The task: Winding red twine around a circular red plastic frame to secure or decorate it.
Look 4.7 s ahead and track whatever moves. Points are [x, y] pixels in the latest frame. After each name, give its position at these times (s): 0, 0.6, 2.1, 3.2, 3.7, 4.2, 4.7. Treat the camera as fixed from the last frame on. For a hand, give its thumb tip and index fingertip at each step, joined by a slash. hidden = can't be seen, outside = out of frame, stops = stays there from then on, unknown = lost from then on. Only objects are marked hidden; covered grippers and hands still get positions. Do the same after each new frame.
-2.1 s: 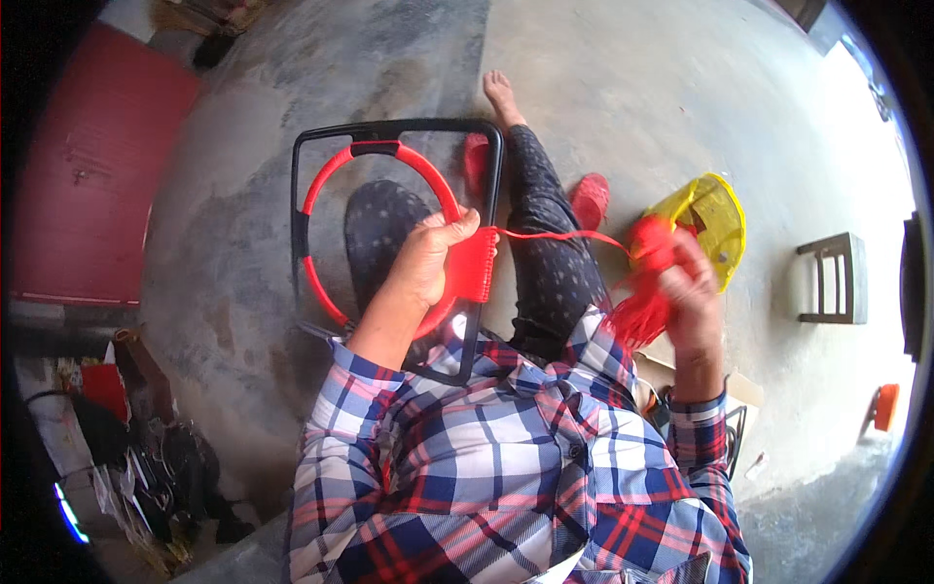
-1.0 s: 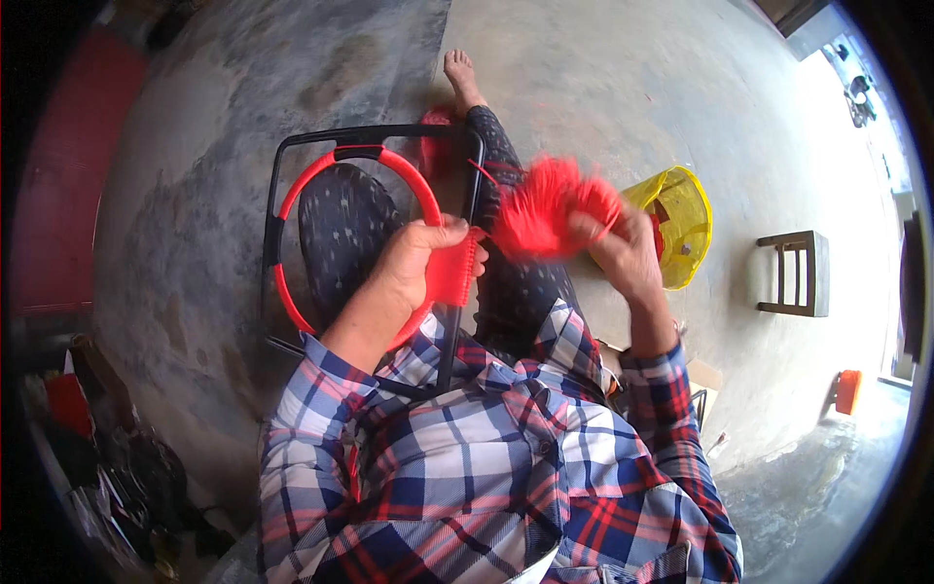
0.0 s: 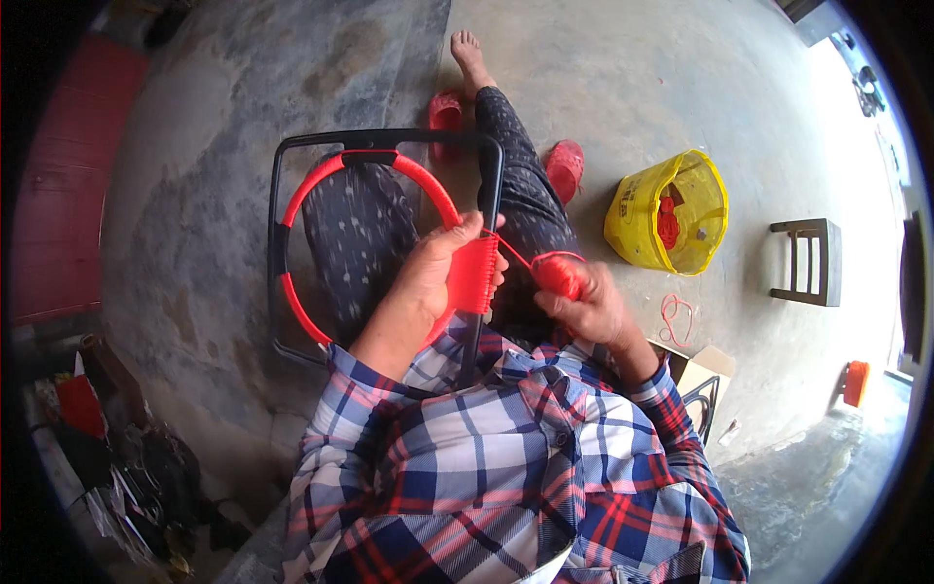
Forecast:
black frame with red ring: [379, 254] [382, 253] [385, 246] [395, 246] [397, 239] [376, 251] [367, 255]
bundle of red twine: [559, 280] [567, 186] [622, 249] [526, 246] [544, 167] [685, 304] [648, 327]
left hand: [478, 231]/[489, 229] [462, 223]/[474, 216] [497, 234]/[503, 243] [498, 241]/[497, 246] [510, 241]/[514, 245] [475, 219]/[480, 224] [455, 217]/[467, 212]
right hand: [539, 300]/[543, 292] [554, 187]/[554, 165] [618, 228]/[613, 208] [525, 247]/[535, 173] [553, 179]/[560, 164] [709, 273]/[692, 268] [641, 315]/[647, 305]

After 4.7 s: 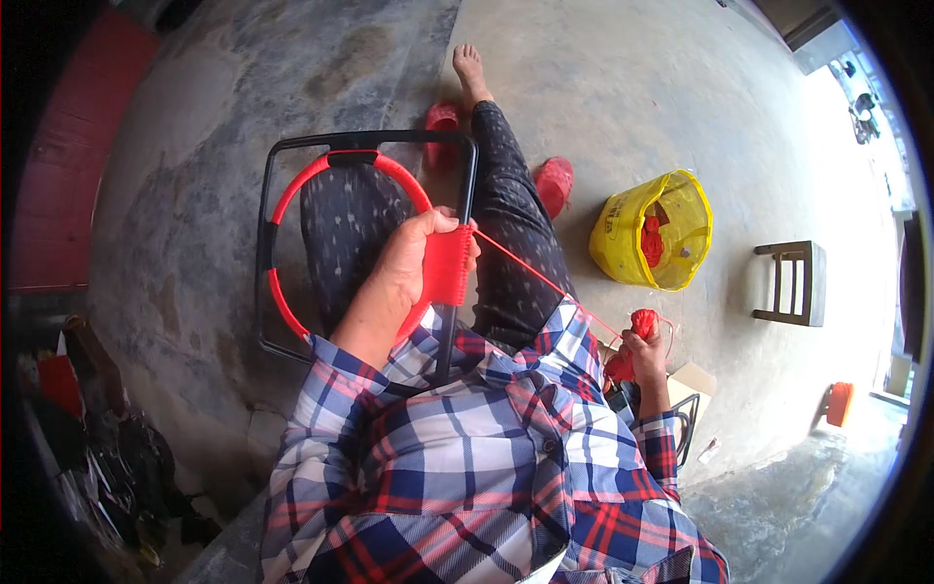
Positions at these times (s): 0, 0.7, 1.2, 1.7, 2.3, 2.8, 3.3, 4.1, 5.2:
black frame with red ring: [363, 251] [386, 246] [387, 246] [390, 240] [390, 243] [374, 249] [385, 249] [382, 247] [376, 246]
bundle of red twine: [633, 345] [487, 193] [490, 181] [621, 283] [560, 270] [704, 288] [535, 316] [568, 285] [564, 327]
left hand: [454, 221]/[466, 217] [470, 230]/[450, 177] [466, 215]/[488, 216] [501, 239]/[502, 246] [499, 236]/[500, 246] [475, 240]/[471, 236] [476, 253]/[474, 251] [474, 239]/[476, 236] [466, 218]/[484, 228]
right hand: [627, 333]/[634, 323] [507, 202]/[492, 169] [518, 247]/[529, 229] [694, 272]/[675, 247] [543, 262]/[550, 244] [726, 265]/[715, 256] [541, 318]/[522, 282] [588, 275]/[590, 264] [548, 338]/[559, 332]

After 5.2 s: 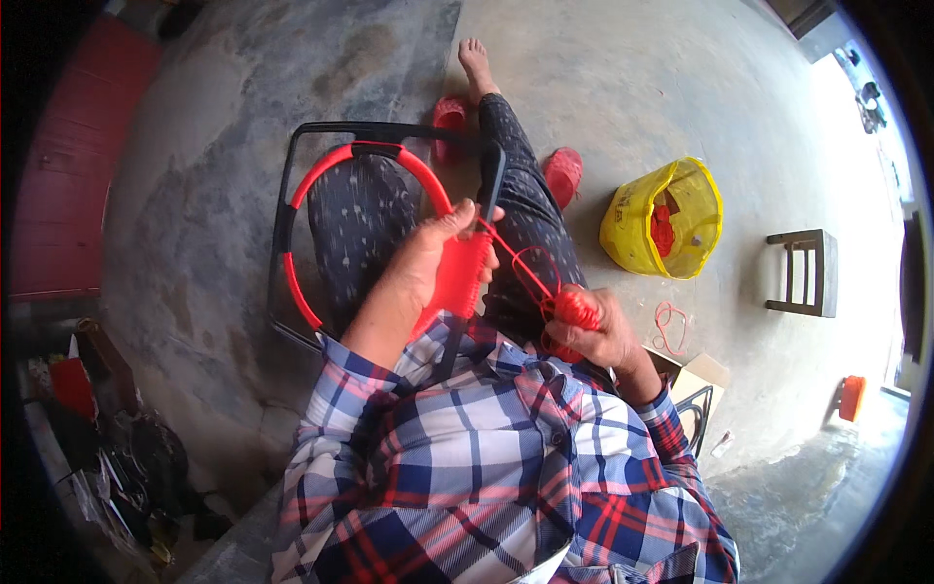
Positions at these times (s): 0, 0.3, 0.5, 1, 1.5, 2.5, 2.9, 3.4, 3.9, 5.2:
bundle of red twine: [572, 318] [608, 260] [573, 193] [493, 162] [610, 266] [624, 292] [540, 317] [512, 189] [672, 283] [600, 211]
left hand: [468, 211]/[487, 220] [476, 232]/[483, 233] [463, 225]/[470, 207] [456, 202]/[489, 202] [488, 227]/[495, 234] [492, 229]/[499, 233] [490, 237]/[497, 242] [504, 239]/[511, 239] [491, 231]/[491, 233] [479, 224]/[486, 219]
right hand: [556, 329]/[567, 323] [605, 236]/[604, 223] [565, 185]/[565, 157] [541, 193]/[555, 179] [658, 254]/[645, 223] [616, 279]/[614, 273] [539, 310]/[515, 265] [507, 197]/[510, 176] [692, 266]/[673, 251] [595, 191]/[592, 176]

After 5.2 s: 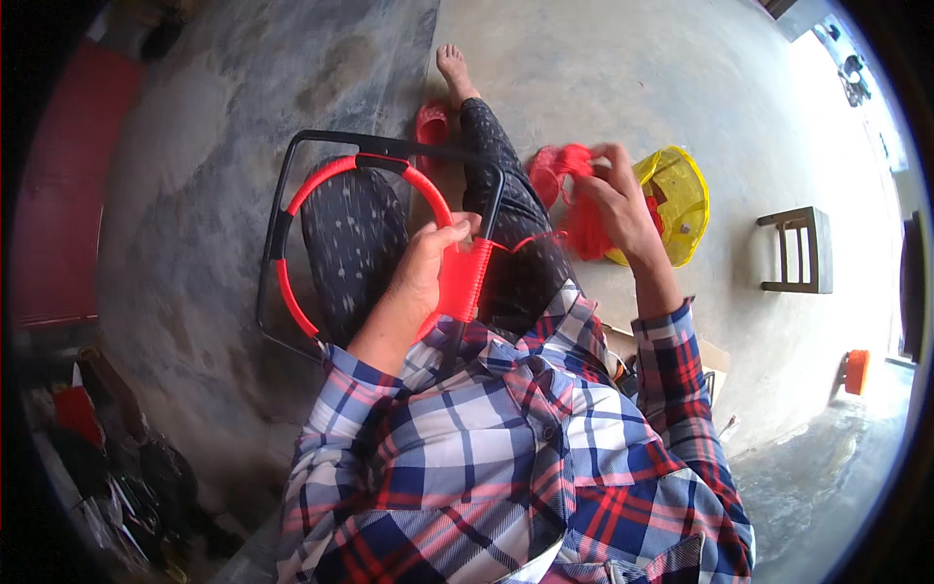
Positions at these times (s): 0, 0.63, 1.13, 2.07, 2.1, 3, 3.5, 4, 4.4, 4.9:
black frame with red ring: [374, 254] [380, 250] [374, 255] [363, 252] [362, 252] [390, 241] [362, 254] [361, 258] [366, 256] [372, 253]
bundle of red twine: [584, 207] [473, 180] [709, 303] [695, 241] [700, 241] [510, 194] [655, 271] [655, 293] [525, 191] [465, 186]
left hand: [466, 228]/[473, 223] [452, 208]/[484, 214] [485, 235]/[489, 241] [471, 230]/[479, 236] [469, 231]/[476, 237] [500, 243]/[503, 245] [454, 218]/[464, 225] [451, 224]/[459, 228] [436, 219]/[433, 193] [444, 207]/[470, 198]
right hand: [577, 187]/[574, 173] [510, 244]/[522, 217] [745, 274]/[720, 236] [705, 222]/[699, 207] [720, 222]/[714, 203] [505, 195]/[507, 164] [685, 242]/[658, 233] [671, 269]/[658, 266] [526, 190]/[518, 171] [518, 209]/[533, 188]

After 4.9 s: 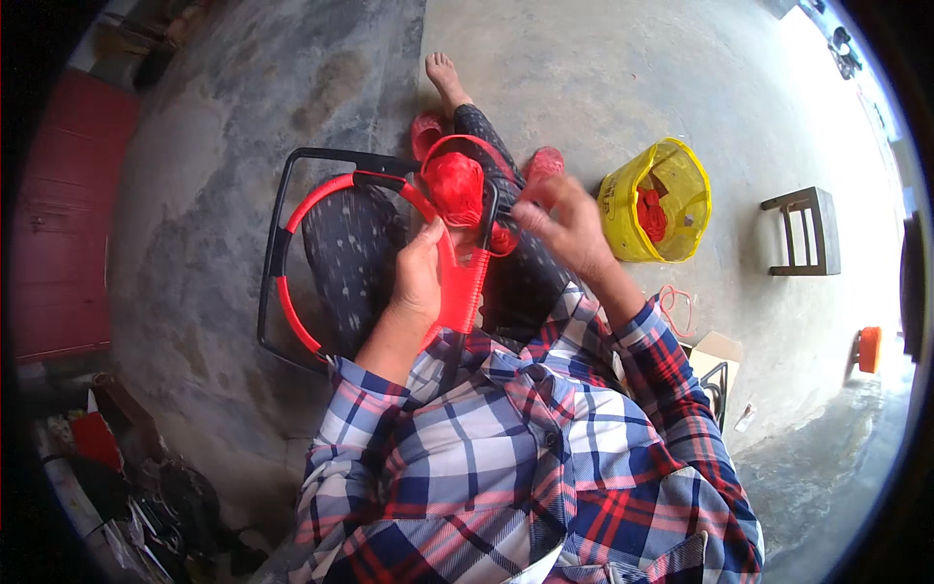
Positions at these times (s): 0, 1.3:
bundle of red twine: [460, 196] [538, 266]
left hand: [440, 219]/[466, 208] [479, 240]/[484, 248]
right hand: [514, 215]/[528, 192] [520, 277]/[517, 259]

